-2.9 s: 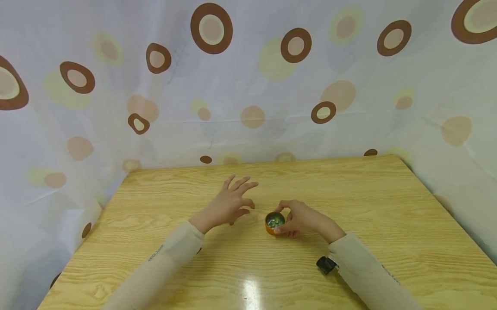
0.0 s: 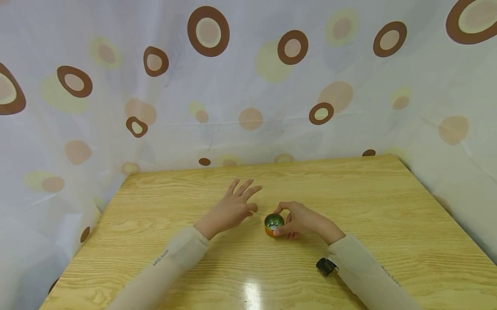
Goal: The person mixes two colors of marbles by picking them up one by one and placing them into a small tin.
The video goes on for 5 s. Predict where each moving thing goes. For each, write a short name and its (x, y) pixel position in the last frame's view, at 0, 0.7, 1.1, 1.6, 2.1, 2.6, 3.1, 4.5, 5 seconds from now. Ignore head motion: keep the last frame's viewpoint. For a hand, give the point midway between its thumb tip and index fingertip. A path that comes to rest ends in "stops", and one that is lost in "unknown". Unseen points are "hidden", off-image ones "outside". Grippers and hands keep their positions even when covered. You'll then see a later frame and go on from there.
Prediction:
glass marble: (254, 213) (272, 219) hidden hidden hidden hidden hidden hidden hidden
glass marble: hidden hidden hidden hidden (236, 209) (236, 209) (236, 209) (260, 209) (267, 214)
left hand: (258, 212) (275, 216) (272, 213) (259, 200) (248, 196) (244, 203) (242, 208) (264, 208) (271, 214)

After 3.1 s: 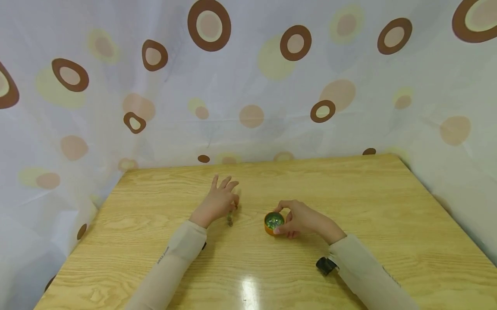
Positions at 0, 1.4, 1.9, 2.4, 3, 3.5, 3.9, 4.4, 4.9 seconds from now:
glass marble: (235, 208) (260, 208) (268, 213) (271, 217) hidden hidden hidden hidden hidden
left hand: (242, 206) (264, 207) (271, 213) (273, 216) (260, 203) (244, 200) (239, 204) (238, 206) (237, 208)

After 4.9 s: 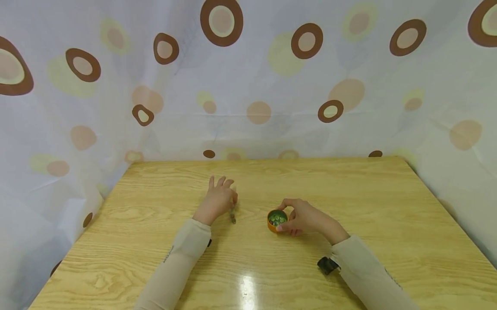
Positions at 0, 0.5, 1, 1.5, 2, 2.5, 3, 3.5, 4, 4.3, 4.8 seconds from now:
glass marble: (235, 204) (235, 202) (244, 198) (262, 199) (272, 209) (277, 215) hidden hidden hidden hidden hidden
left hand: (242, 203) (243, 202) (251, 197) (266, 198) (276, 208) (280, 214) (276, 207) (256, 206) (242, 216) (240, 218) (241, 221)

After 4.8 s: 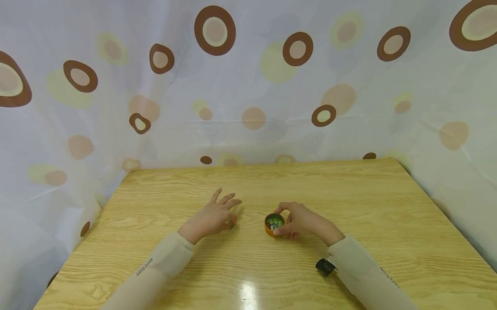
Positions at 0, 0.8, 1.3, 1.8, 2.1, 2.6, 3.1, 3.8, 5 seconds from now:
glass marble: (231, 226) (243, 217) (264, 215) (272, 218) (272, 220) hidden hidden hidden hidden
left hand: (238, 226) (248, 217) (268, 215) (278, 216) (279, 216) (269, 212) (255, 207) (239, 211) (238, 213)

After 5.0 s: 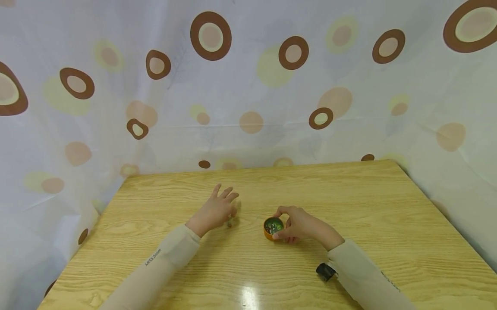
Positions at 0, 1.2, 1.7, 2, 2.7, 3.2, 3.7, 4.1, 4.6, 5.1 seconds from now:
glass marble: (232, 216) (263, 219) (270, 223) hidden hidden hidden hidden hidden hidden hidden
glass marble: (229, 225) (229, 225) (229, 225) (229, 225) (229, 225) (229, 225) (231, 223) (232, 223) (244, 219) (260, 219)
left hand: (237, 216) (266, 217) (271, 220) (270, 219) (250, 214) (240, 220) (237, 223) (237, 223) (250, 220) (264, 218)

